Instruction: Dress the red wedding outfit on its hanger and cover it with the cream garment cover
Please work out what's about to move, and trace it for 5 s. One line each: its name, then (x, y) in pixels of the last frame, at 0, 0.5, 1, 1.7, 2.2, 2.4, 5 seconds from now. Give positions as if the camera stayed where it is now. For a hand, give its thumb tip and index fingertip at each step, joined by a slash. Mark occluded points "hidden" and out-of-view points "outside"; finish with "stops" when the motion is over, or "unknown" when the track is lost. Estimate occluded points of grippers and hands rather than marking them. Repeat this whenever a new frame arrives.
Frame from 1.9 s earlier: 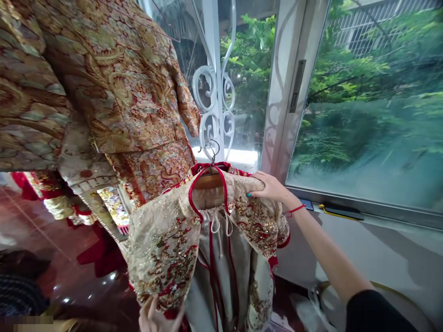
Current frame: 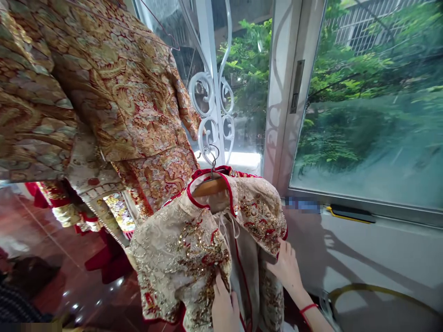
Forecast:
cream embroidered jacket with red trim: (213, 242) (221, 241) (221, 235) (222, 235) (224, 245) (224, 241) (227, 243)
left hand: (223, 290)/(217, 271) (252, 279)/(238, 257) (242, 269)/(236, 243) unknown
right hand: (270, 252)/(272, 240) (269, 288)/(257, 286) (250, 283)/(249, 284) (246, 272)/(249, 279) (255, 306)/(263, 316) outside/(264, 328) outside

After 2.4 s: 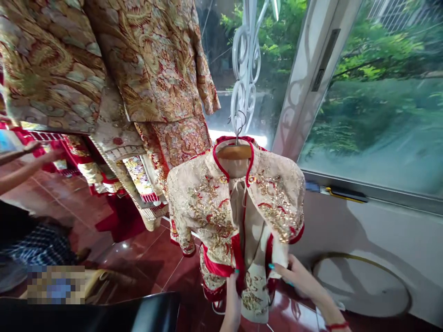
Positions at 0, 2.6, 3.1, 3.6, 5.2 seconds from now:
left hand: (239, 275)/(240, 274) (240, 299)/(237, 293) (265, 287)/(259, 283) (263, 277)/(257, 272) (247, 279)/(243, 278)
right hand: (268, 266)/(269, 266) (254, 284)/(253, 280) (271, 288)/(270, 273) (268, 284)/(266, 273) (250, 277)/(250, 273)

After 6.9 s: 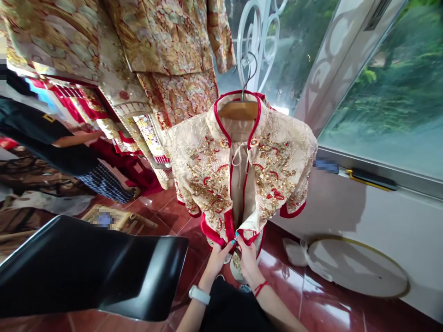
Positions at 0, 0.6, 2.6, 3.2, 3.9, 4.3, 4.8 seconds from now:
right hand: (237, 235)/(238, 232) (231, 244)/(238, 255) (236, 227)/(237, 235) (236, 228)/(235, 234) (237, 229)/(232, 228) unknown

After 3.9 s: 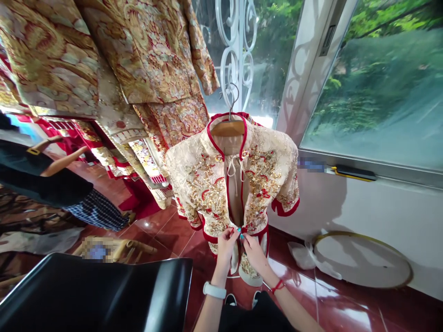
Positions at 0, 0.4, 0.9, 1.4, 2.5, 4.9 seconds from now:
left hand: (240, 233)/(236, 236) (231, 233)/(227, 227) (232, 242)/(232, 239) (236, 233)/(240, 235) (215, 221)/(217, 222) (164, 189)/(163, 188)

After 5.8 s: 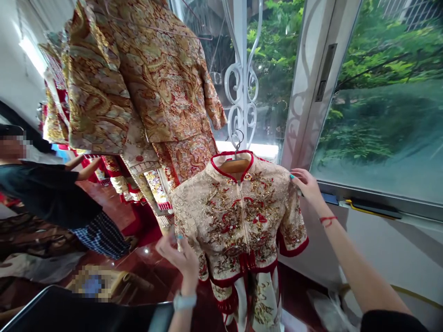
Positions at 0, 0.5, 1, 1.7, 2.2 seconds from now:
left hand: (187, 239)/(182, 235) (205, 261)/(207, 268) (199, 277)/(202, 276) (226, 240)/(228, 226) (250, 180)/(245, 168)
right hand: (291, 180)/(293, 176) (274, 250)/(273, 253) (276, 259)/(275, 257) (262, 221)/(257, 208) (295, 194)/(295, 187)

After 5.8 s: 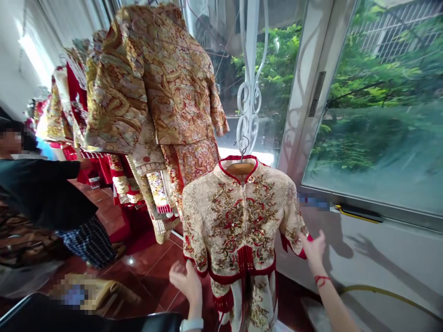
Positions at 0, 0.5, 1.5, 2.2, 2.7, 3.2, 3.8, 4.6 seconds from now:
cream embroidered jacket with red trim: (244, 219) (241, 216) (242, 219) (242, 220) (243, 212) (241, 215) (241, 217) (246, 207)
left hand: (186, 259)/(180, 259) (234, 210)/(237, 195) unknown
right hand: (296, 230)/(308, 226) (263, 189)/(264, 174) (274, 253)/(272, 257) (268, 261)/(268, 264) (253, 238)/(250, 224) (262, 221)/(259, 205) (293, 188)/(292, 180) (290, 174)/(289, 177)

